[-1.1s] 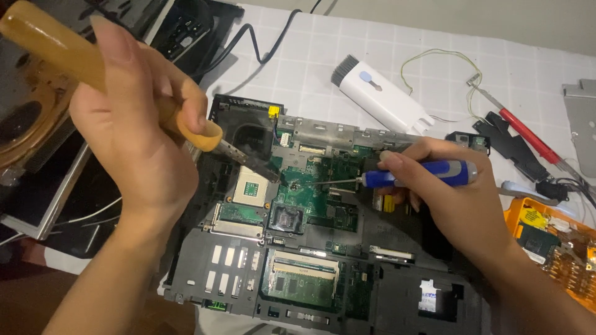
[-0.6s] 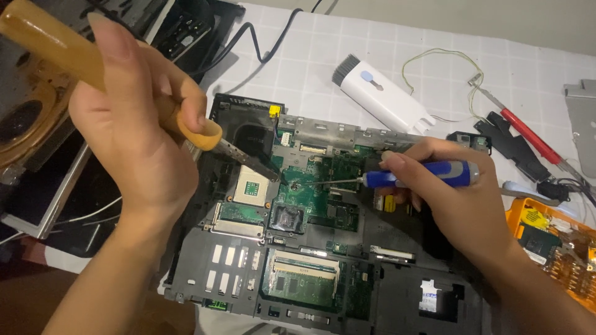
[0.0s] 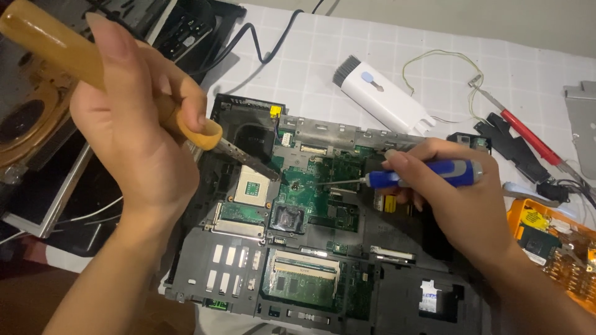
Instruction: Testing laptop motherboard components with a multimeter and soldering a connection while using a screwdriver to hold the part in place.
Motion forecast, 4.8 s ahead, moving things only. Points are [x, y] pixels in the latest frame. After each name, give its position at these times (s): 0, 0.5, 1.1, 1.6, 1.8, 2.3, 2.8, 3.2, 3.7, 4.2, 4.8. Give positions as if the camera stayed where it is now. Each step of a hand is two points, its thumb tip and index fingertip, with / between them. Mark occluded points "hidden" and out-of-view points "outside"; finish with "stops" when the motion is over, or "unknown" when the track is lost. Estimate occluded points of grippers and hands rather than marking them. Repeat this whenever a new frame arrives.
soldering iron with wooden handle: [169, 112] [170, 112] [173, 113] [182, 119] [185, 123] [184, 118] [188, 118] [191, 118] [195, 118] stops
blue and grey screwdriver: [395, 178] [403, 205] [408, 205] [405, 215] [404, 220] [406, 216] [407, 214] [400, 191] [426, 162] stops
left hand: [112, 40]/[165, 114] [114, 40]/[163, 105] [121, 43]/[178, 114] [137, 46]/[184, 117] [136, 52]/[182, 121] [132, 48]/[183, 122] [145, 46]/[188, 119] [152, 47]/[189, 117] [153, 52]/[181, 124] [160, 45]/[187, 117] [148, 53]/[195, 121]
right hand: [393, 155]/[389, 176] [373, 200]/[376, 204] [382, 196]/[385, 207] [374, 211]/[373, 214] [373, 215]/[374, 218] [373, 213]/[375, 216] [376, 208]/[375, 210] [401, 173]/[403, 194] [438, 132]/[426, 156] [439, 126]/[425, 148] [439, 126]/[425, 148]

